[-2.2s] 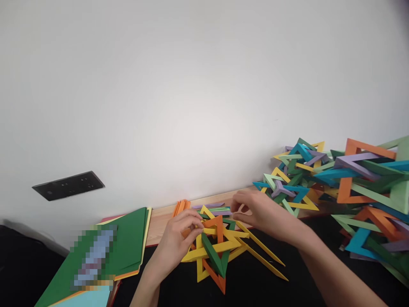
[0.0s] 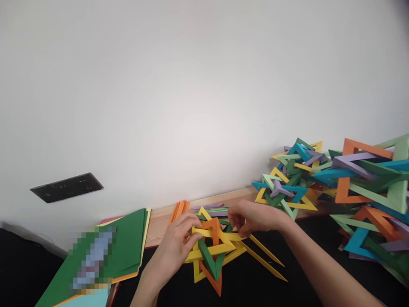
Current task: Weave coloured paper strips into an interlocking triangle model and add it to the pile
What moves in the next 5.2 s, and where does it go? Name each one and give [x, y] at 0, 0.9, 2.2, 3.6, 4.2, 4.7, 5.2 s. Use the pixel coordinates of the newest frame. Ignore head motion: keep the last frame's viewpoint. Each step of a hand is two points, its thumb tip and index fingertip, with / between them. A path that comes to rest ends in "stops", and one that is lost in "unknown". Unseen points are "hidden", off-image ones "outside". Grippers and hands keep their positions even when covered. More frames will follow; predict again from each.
yellow, orange and green paper triangle model: [212, 248] [212, 249] [210, 262] [206, 250] stops
left hand: [201, 232]/[205, 233] [198, 230]/[202, 239] [201, 238]/[204, 231] [198, 239]/[206, 223] [200, 237]/[204, 230] stops
right hand: [244, 235]/[236, 231] [244, 231]/[238, 228] [210, 241]/[209, 242] [211, 239]/[208, 241] [211, 239]/[208, 243] [212, 236]/[212, 242] [214, 236]/[211, 239]

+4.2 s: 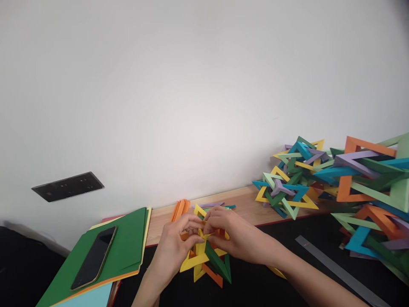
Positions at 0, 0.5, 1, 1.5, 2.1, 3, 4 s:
left hand: [200, 236]/[205, 228] [200, 237]/[204, 227] [201, 237]/[204, 227] [201, 237]/[205, 227] [201, 237]/[205, 228] [204, 235]/[204, 217] [203, 228]/[205, 215]
right hand: [211, 238]/[209, 242] [212, 235]/[212, 240] [214, 234]/[211, 238] [216, 237]/[211, 240] [218, 239]/[214, 243] [211, 236]/[197, 235] [211, 236]/[198, 236]

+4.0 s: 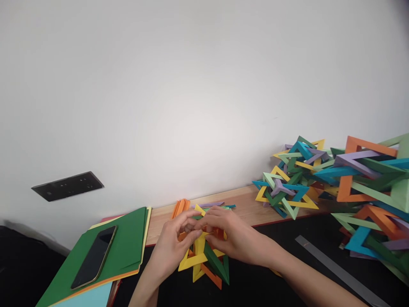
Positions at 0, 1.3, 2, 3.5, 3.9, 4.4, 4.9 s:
yellow, orange and green paper triangle model: [204, 250] [205, 252] [207, 253] [203, 247] [202, 245] [200, 240] [201, 247]
left hand: [203, 228]/[204, 215] [202, 234]/[200, 216] [202, 233]/[199, 214] [199, 228]/[193, 204] [197, 223]/[192, 208] [197, 219]/[191, 209] [194, 218]/[192, 210]
right hand: [210, 236]/[197, 235] [208, 236]/[193, 234] [208, 236]/[201, 235] [205, 224]/[196, 226] [201, 221]/[196, 220] [201, 220]/[198, 217] [206, 222]/[197, 223]

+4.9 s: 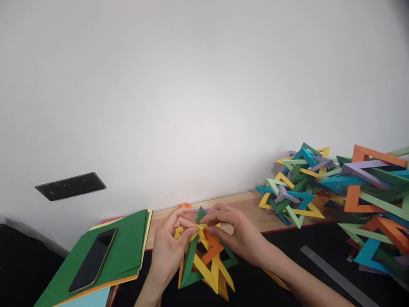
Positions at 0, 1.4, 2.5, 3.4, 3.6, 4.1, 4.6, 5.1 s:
yellow, orange and green paper triangle model: [204, 254] [209, 263] [209, 263] [208, 260] [208, 260] [209, 259] [208, 255] [207, 254]
left hand: [197, 223]/[195, 215] [211, 239]/[207, 229] [208, 239]/[203, 231] [207, 242]/[204, 233] [207, 243]/[205, 235] [209, 241]/[208, 235] [210, 240]/[208, 232] [209, 240]/[208, 231]
right hand: [209, 228]/[201, 229] [210, 231]/[203, 232] [210, 232]/[207, 234] [213, 237]/[204, 229] [213, 238]/[205, 229] [215, 236]/[206, 230] [213, 235]/[207, 233] [212, 233]/[209, 234]

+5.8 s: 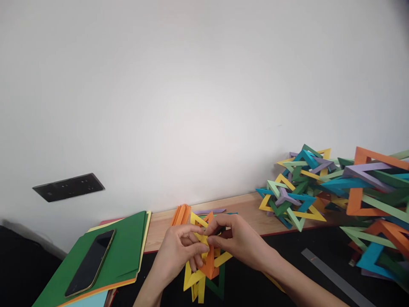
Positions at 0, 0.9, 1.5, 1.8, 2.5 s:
left hand: [213, 247]/[207, 236] [208, 244]/[207, 239] [206, 241]/[205, 233] stops
right hand: [212, 241]/[206, 241] [208, 240]/[202, 242] [207, 235]/[202, 237] [206, 235]/[199, 236] [205, 234]/[194, 237]

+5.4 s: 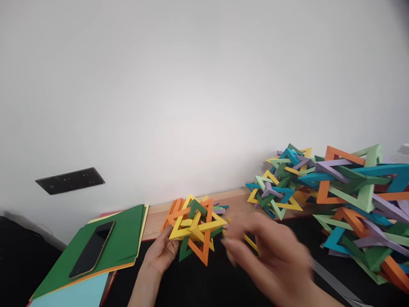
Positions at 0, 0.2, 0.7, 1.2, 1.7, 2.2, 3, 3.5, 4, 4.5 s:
yellow, orange and green paper triangle model: [195, 229] [196, 228] [202, 234] [201, 263] [213, 269] [206, 256] [196, 249] [195, 253] stops
left hand: [174, 226]/[176, 220] [177, 234]/[177, 230] [193, 251]/[191, 255] [180, 248]/[178, 240] [215, 252]/[214, 217] [205, 239]/[205, 206] [191, 239]/[199, 234] [188, 247]/[195, 243] [189, 239]/[192, 233] [189, 239]/[189, 234]
right hand: [217, 236]/[215, 242] [207, 231]/[204, 224] [213, 228]/[206, 226] [214, 229]/[199, 235] [224, 235]/[207, 237] [211, 223]/[206, 221] [201, 247]/[202, 242] [194, 253]/[196, 241] [194, 243]/[197, 235] [190, 243]/[194, 237]

